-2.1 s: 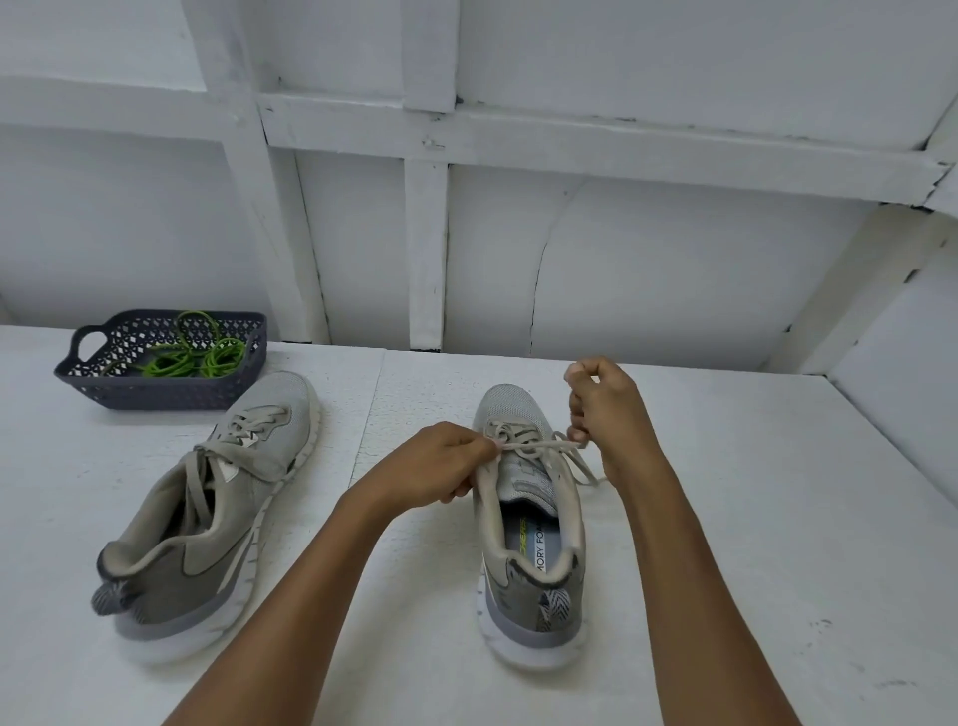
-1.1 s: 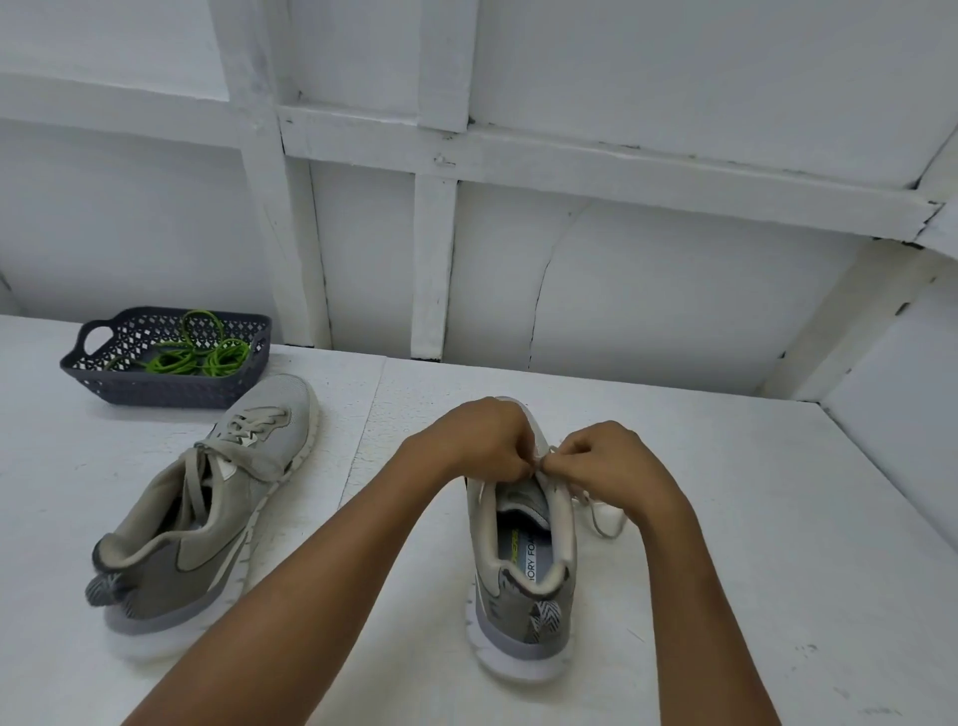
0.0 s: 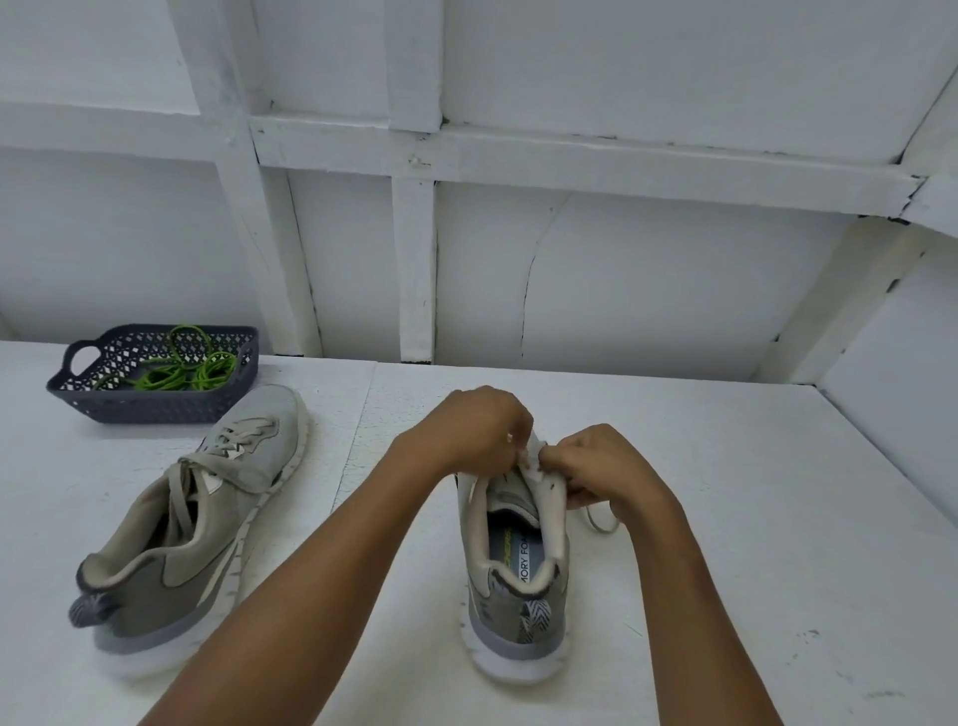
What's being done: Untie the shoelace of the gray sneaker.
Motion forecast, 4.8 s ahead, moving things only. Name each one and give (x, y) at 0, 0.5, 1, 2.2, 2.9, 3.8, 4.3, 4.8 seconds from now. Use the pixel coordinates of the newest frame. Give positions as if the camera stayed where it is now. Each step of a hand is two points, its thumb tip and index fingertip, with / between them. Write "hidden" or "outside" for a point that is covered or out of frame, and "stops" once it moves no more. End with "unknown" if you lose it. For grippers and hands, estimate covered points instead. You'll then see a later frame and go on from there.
gray shoelace: (531, 452) (503, 447) (478, 436) (502, 444) (531, 434) (520, 443) (502, 443) (534, 449)
left hand: (513, 443)/(519, 441) (523, 441)/(512, 433) (436, 329)/(443, 337) (463, 447)/(456, 465) (457, 448)/(450, 462) (469, 447)/(460, 462) stops
right hand: (544, 462)/(555, 473) (539, 464)/(552, 472) (542, 461)/(554, 470) (506, 453)/(494, 439) (575, 407)/(573, 420) (515, 406)/(509, 410) (518, 454)/(505, 459) (528, 390)/(537, 399)

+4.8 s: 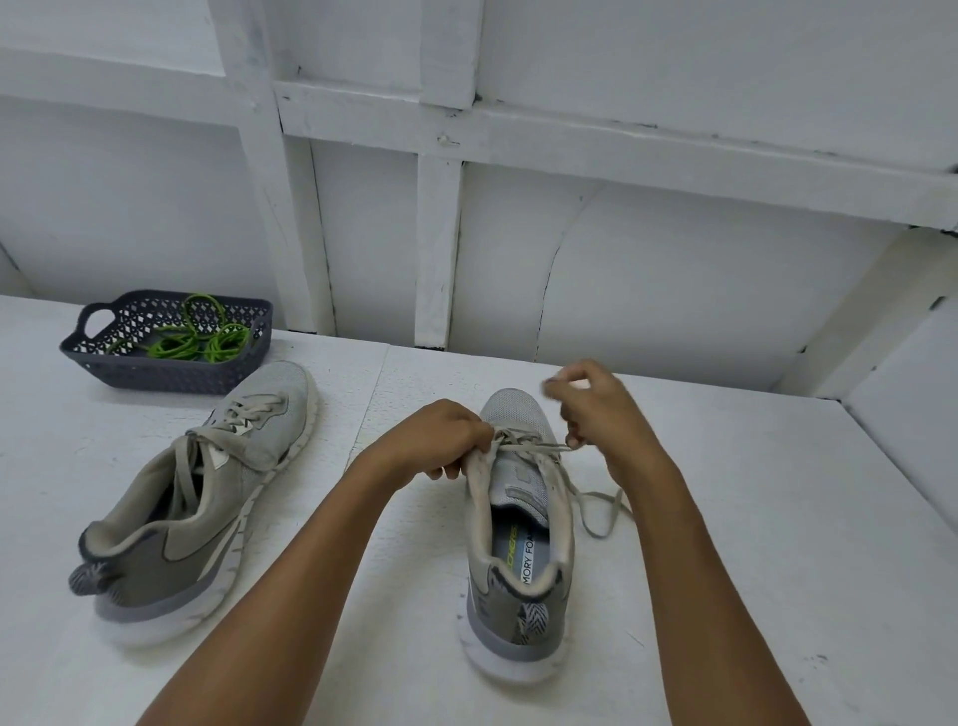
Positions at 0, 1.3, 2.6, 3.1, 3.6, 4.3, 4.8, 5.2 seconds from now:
gray shoelace: (546, 448) (592, 520) (587, 511) (518, 420) (556, 443) (519, 439) (505, 434) (529, 439)
left hand: (483, 440)/(477, 455) (527, 448)/(520, 445) (544, 444)/(523, 435) (533, 324)/(530, 326) (529, 440)/(533, 446) (498, 442)/(482, 447) (486, 400)/(464, 404) (487, 432)/(463, 450)
right hand: (544, 386)/(553, 396) (540, 443)/(585, 459) (551, 459)/(567, 475) (561, 462)/(571, 475) (554, 459)/(562, 470) (551, 455)/(561, 468) (534, 451)/(557, 459) (566, 455)/(580, 461)

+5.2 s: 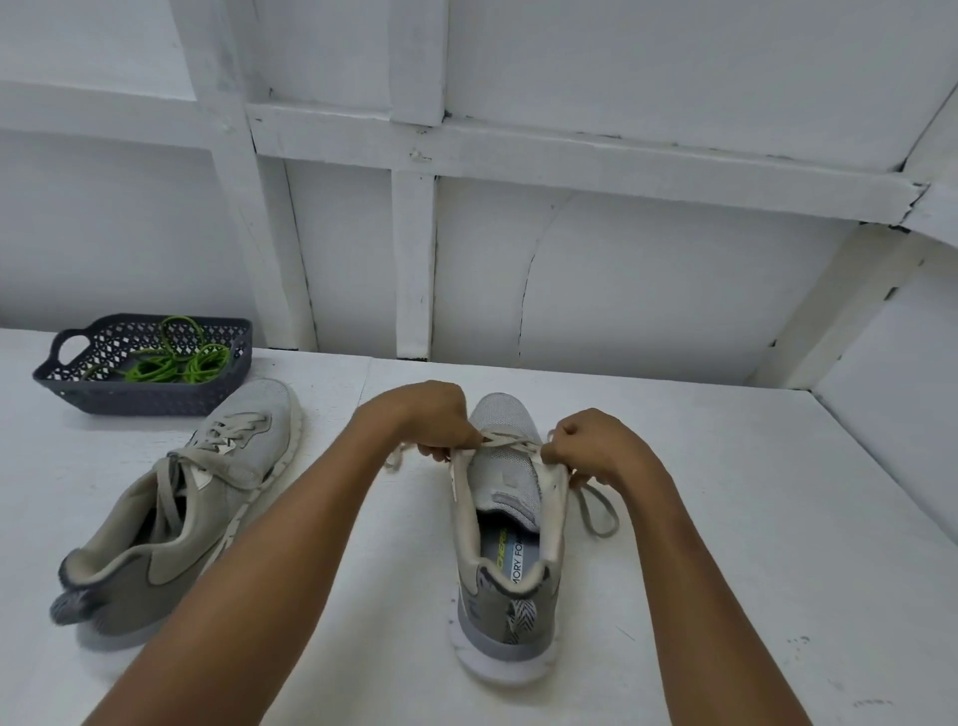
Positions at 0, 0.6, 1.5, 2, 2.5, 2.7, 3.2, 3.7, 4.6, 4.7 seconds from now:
gray shoelace: (513, 443) (486, 443) (543, 456) (486, 442) (544, 454) (492, 439) (547, 464) (564, 454) (587, 518) (585, 518)
left hand: (472, 438)/(448, 457) (472, 438)/(460, 457) (467, 439)/(457, 453) (467, 440)/(459, 454) (465, 439)/(457, 454) (463, 439)/(455, 454) (465, 439)/(457, 454) (469, 437)/(461, 453) (513, 429)/(515, 431) (492, 413)/(490, 417)
right hand: (550, 456)/(563, 461) (492, 447)/(486, 440) (531, 425)/(519, 411) (487, 434)/(485, 432) (522, 394)/(527, 393) (494, 448)/(492, 452) (503, 435)/(513, 438) (568, 372)/(570, 383) (538, 446)/(555, 450) (540, 447)/(554, 449)

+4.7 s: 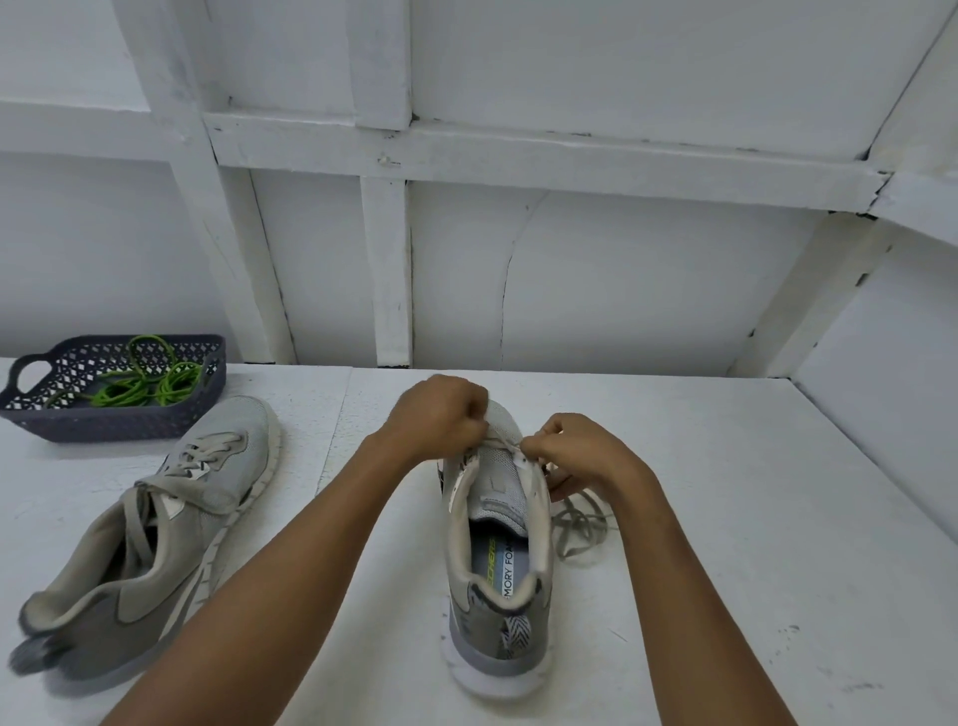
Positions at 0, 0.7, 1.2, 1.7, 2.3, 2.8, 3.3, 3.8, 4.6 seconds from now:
gray shoelace: (573, 521) (571, 516) (499, 448) (571, 531) (470, 441) (446, 449) (465, 445) (424, 459) (451, 450)
left hand: (475, 419)/(474, 423) (504, 439)/(504, 442) (485, 388)/(476, 388) (490, 453)/(496, 453) (437, 369)/(441, 371) (405, 461)/(392, 463) (455, 437)/(456, 438) (445, 403)/(440, 410) (449, 450)/(437, 448)
right hand: (525, 452)/(539, 453) (516, 450)/(526, 454) (511, 449)/(516, 445) (512, 449)/(513, 442) (510, 449)/(512, 443) (508, 450)/(514, 442) (493, 454)/(476, 431) (489, 469)/(471, 434) (485, 469)/(472, 436)

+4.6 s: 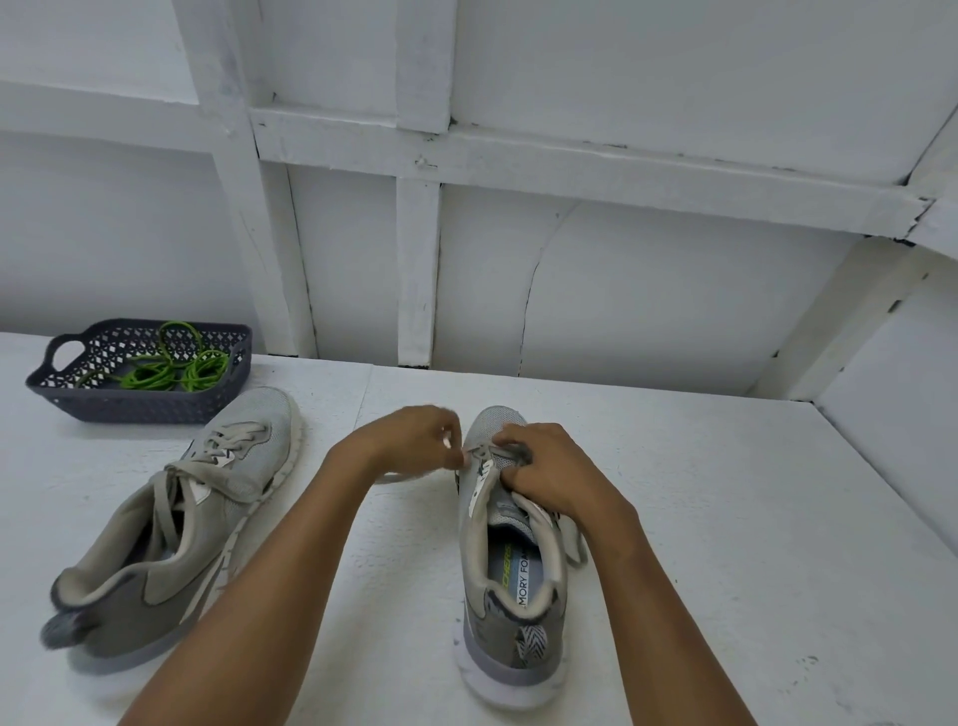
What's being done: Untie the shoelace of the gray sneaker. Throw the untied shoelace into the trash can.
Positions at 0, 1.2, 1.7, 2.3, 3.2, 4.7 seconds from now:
gray shoelace: (470, 454) (434, 466) (477, 453) (417, 451) (420, 470) outside
left hand: (469, 454)/(456, 450) (478, 430)/(480, 439) (473, 454)/(462, 447) (404, 415)/(417, 427) (455, 372)/(452, 381) outside
right hand: (504, 475)/(491, 441) (499, 469)/(489, 439) (498, 475)/(490, 438) (523, 458)/(503, 434) (515, 442)/(506, 474) outside

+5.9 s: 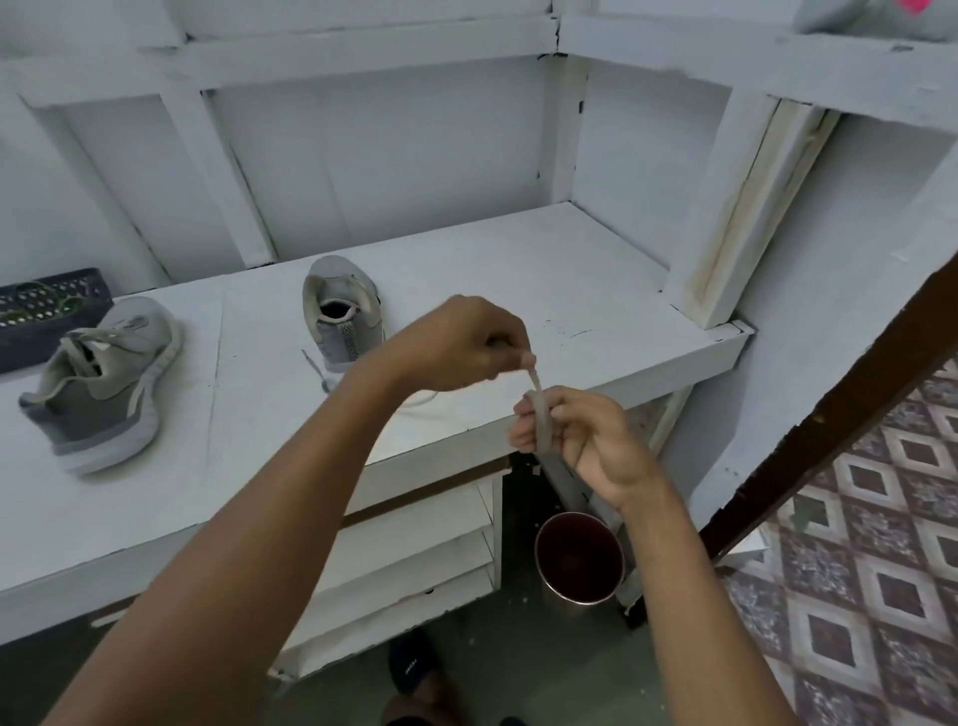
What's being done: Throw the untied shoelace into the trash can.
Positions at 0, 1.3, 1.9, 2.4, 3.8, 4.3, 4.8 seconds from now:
gray shoelace: (540, 416) (572, 412) (591, 422) (605, 406) (621, 470) (619, 474) (585, 491)
left hand: (531, 353)/(524, 362) (562, 360)/(555, 371) (582, 390)/(573, 403) (587, 435)/(583, 447) (613, 478)/(611, 477) (612, 479)/(606, 485) (587, 497)/(578, 500)
right hand: (548, 405)/(516, 410) (575, 376)/(548, 413) (601, 381)/(570, 427) (619, 396)/(596, 383) (624, 478)/(606, 465) (638, 478)/(637, 484) (664, 527)/(656, 526)

